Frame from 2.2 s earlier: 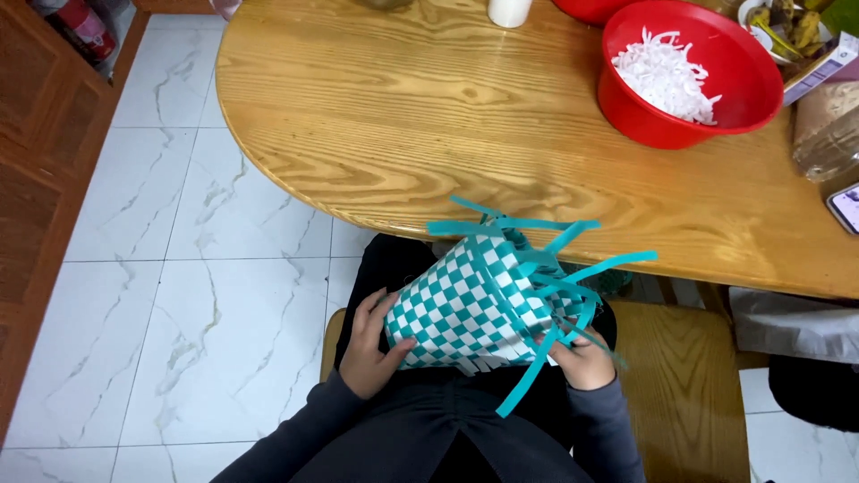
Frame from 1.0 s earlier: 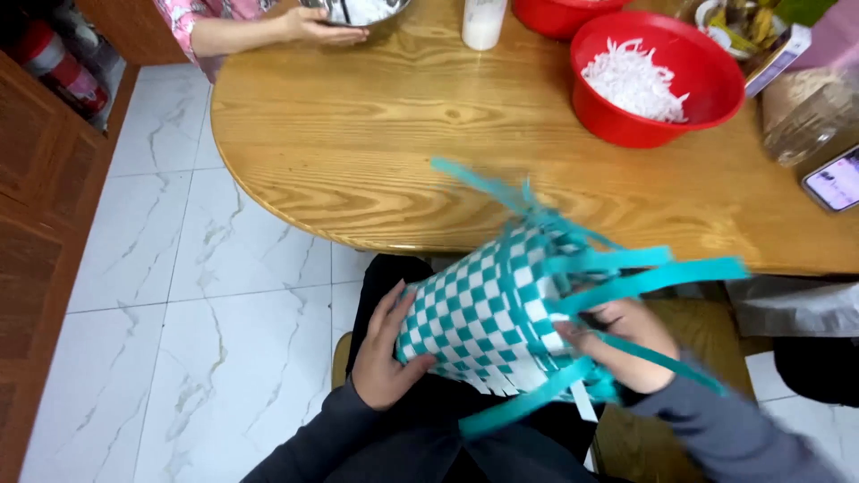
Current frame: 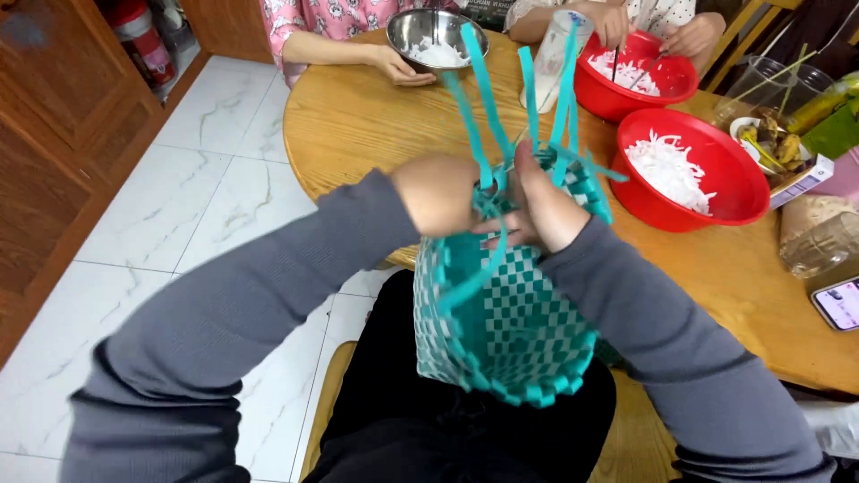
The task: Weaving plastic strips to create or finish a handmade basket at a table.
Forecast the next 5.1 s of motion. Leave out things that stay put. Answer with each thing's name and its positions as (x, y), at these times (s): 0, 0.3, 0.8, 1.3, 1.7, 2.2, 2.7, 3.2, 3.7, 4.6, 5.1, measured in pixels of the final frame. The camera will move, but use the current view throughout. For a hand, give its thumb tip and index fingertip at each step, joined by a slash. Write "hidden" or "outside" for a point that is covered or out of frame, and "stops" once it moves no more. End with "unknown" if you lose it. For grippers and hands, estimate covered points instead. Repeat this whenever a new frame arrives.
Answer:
teal and white woven basket: (507, 288) (497, 291) (482, 347) (493, 340) (502, 340) (518, 354) (512, 357) (508, 360) (500, 350) (524, 345) (534, 353)
left hand: (482, 211)/(471, 187) (438, 178)/(440, 181) (470, 260)/(476, 250) (462, 249)/(477, 235) (505, 240)/(511, 237) (549, 232)/(540, 232) (565, 215)/(529, 229) (535, 251)/(535, 255) (516, 251)/(510, 258) (549, 242)/(547, 247) (566, 262)/(570, 251)
right hand: (516, 132)/(497, 164) (569, 203)/(599, 174) (527, 248)/(512, 211) (537, 265)/(534, 241) (564, 253)/(560, 224) (582, 308)/(587, 234) (574, 263)/(562, 218) (558, 270)/(544, 213) (612, 277)/(570, 242) (603, 232)/(631, 235) (580, 252)/(588, 231)

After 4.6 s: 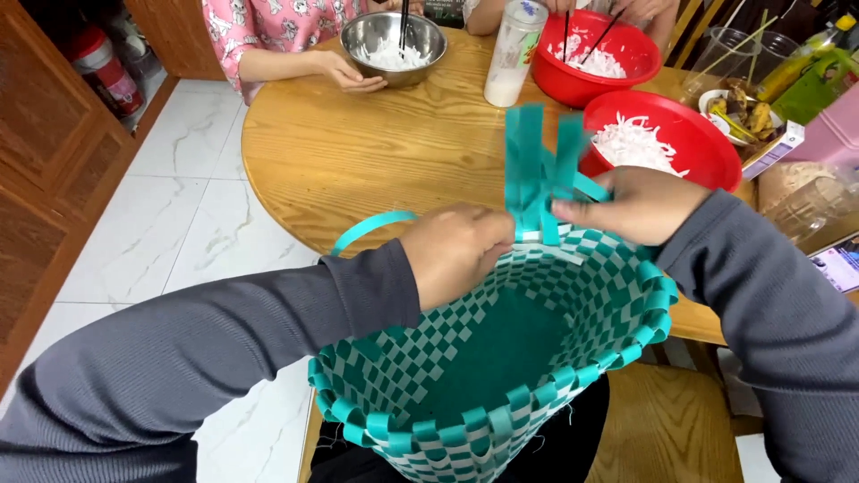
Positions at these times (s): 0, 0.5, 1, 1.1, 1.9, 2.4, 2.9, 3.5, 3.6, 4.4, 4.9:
teal and white woven basket: (490, 352) (500, 360) (504, 370) (503, 369) (508, 375) (508, 374) (506, 366) (503, 363) (500, 361) (490, 357) (488, 358)
left hand: (504, 241)/(502, 248) (525, 260)/(528, 248) (522, 308)/(513, 300) (517, 297)/(502, 302) (516, 278)/(494, 276) (512, 265)/(491, 270) (506, 282)/(496, 261) (495, 249)/(497, 238) (491, 246)/(494, 243) (481, 235)/(512, 214) (467, 246)/(503, 224)
right hand: (561, 225)/(591, 225) (537, 249)/(547, 225) (548, 253)/(556, 241) (549, 251)/(555, 241) (547, 266)/(547, 249) (541, 266)/(541, 247) (574, 261)/(570, 230) (567, 265)/(555, 232) (575, 263)/(562, 217) (572, 237)/(574, 235) (550, 243)/(556, 244)

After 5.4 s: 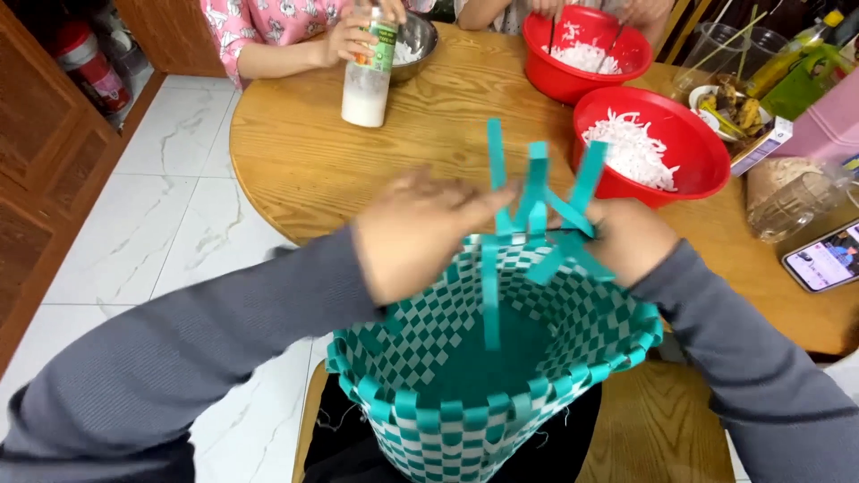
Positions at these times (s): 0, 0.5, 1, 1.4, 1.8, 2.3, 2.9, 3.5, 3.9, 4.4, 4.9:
teal and white woven basket: (489, 356) (519, 265) (491, 318) (472, 330) (370, 329) (439, 198) (495, 132) (508, 126) (513, 119) (521, 123) (521, 124)
left hand: (447, 235)/(506, 190) (435, 340)/(401, 228) (427, 381)/(405, 317) (370, 228)/(425, 204) (351, 287)/(416, 229) (396, 238)/(399, 158) (426, 136)/(438, 122) (444, 151)/(446, 140) (451, 127)/(458, 114) (458, 150)/(452, 136) (477, 171)/(456, 132)
right hand: (557, 243)/(547, 229) (646, 252)/(649, 235) (597, 261)/(595, 258) (575, 228)/(545, 231) (553, 329)/(555, 308) (493, 230)/(519, 179) (567, 182)/(551, 163) (559, 171)/(545, 156) (557, 163)/(548, 149) (553, 164)/(551, 151) (541, 159)/(545, 147)

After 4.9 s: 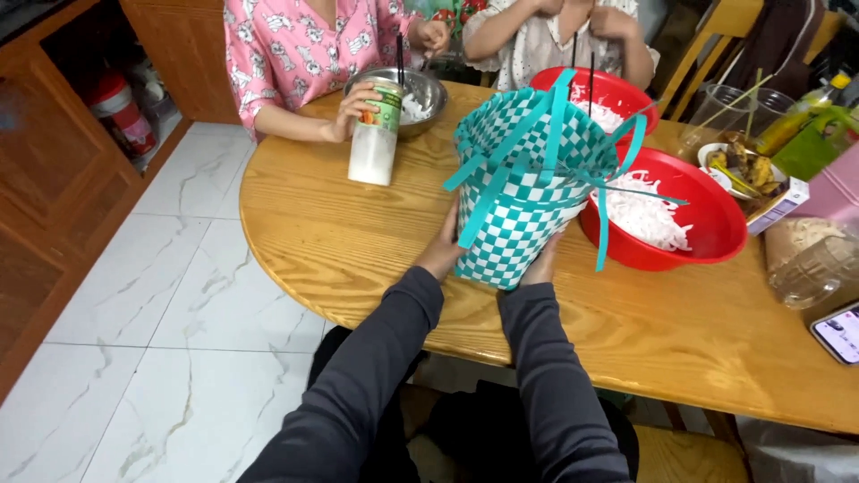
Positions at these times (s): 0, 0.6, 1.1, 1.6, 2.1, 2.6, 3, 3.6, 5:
teal and white woven basket: (526, 188) (522, 184) (517, 178) (516, 175) (512, 178) (512, 178) (516, 186) (538, 218) (528, 198)
left hand: (480, 235)/(460, 193) (498, 263)/(452, 194) (493, 242)/(450, 191) (490, 233)/(446, 195) (468, 214)/(446, 194) (466, 212)/(446, 194) (479, 249)/(454, 201) (462, 260)/(455, 216) (487, 278)/(434, 197)
right hand: (547, 224)/(551, 209) (541, 224)/(556, 212) (516, 229)/(555, 215) (508, 222)/(562, 215) (501, 224)/(558, 213) (499, 227)/(552, 214) (526, 241)/(562, 233) (590, 284)/(596, 276) (526, 260)/(533, 272)

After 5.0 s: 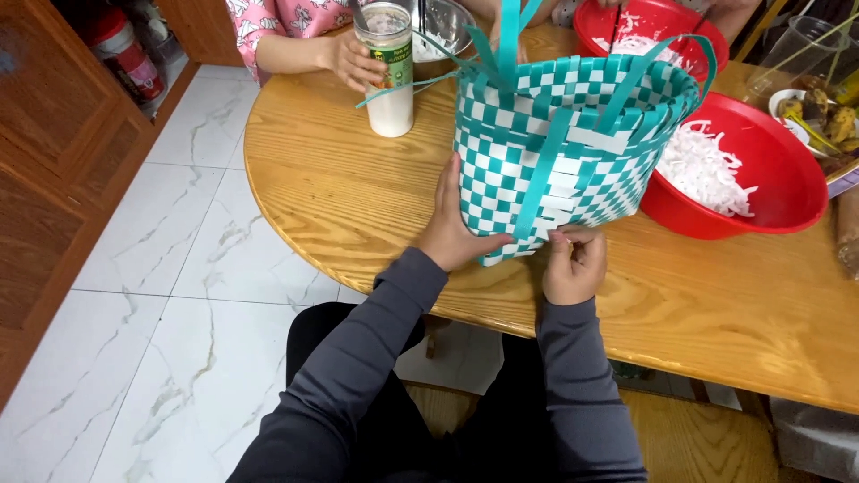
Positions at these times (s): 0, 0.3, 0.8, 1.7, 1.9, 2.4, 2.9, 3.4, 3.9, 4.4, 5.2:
teal and white woven basket: (561, 154) (565, 155) (564, 148) (576, 154) (585, 151) (588, 153) (592, 156) (595, 154) (585, 156) (572, 161) (591, 176)
left hand: (508, 247)/(451, 152) (505, 251)/(453, 154) (518, 234)/(466, 154) (521, 243)/(477, 162) (522, 249)/(483, 168) (524, 249)/(488, 172) (524, 254)/(493, 175) (524, 253)/(492, 175) (525, 257)/(488, 175) (522, 250)/(481, 169) (542, 252)/(491, 164)
right hand: (554, 227)/(561, 240) (539, 233)/(559, 237) (545, 230)/(552, 244) (561, 229)/(565, 241) (567, 232)/(575, 237) (580, 237)/(581, 243) (577, 234)/(595, 244) (573, 228)/(596, 237) (582, 230)/(586, 235) (573, 227)/(589, 220) (562, 250)/(578, 262)

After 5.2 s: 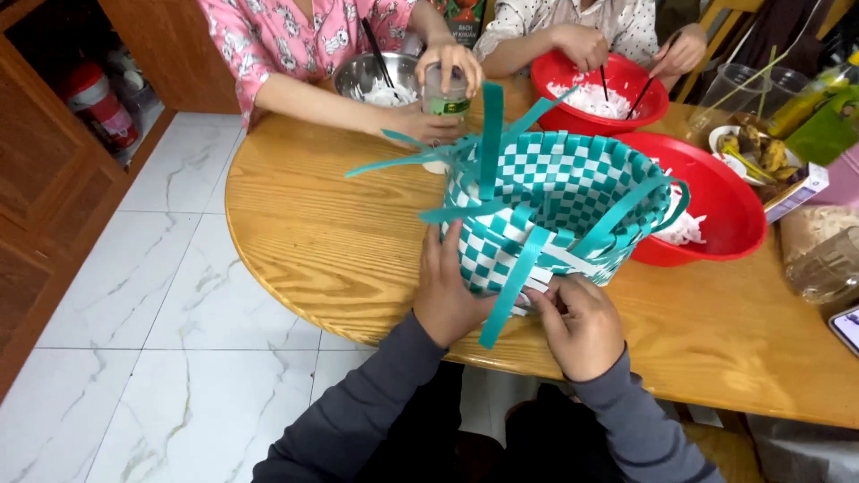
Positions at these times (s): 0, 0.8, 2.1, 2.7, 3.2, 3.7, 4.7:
teal and white woven basket: (548, 221) (526, 368) outside outside outside (555, 482) outside
left hand: (510, 292)/(456, 215) (477, 441)/(383, 306) outside outside/(520, 442) outside/(534, 462) outside/(527, 459) (487, 475)/(463, 337)
right hand: (528, 290)/(544, 300) (504, 463)/(518, 445) outside (530, 475)/(554, 471) outside (530, 465)/(542, 458) outside

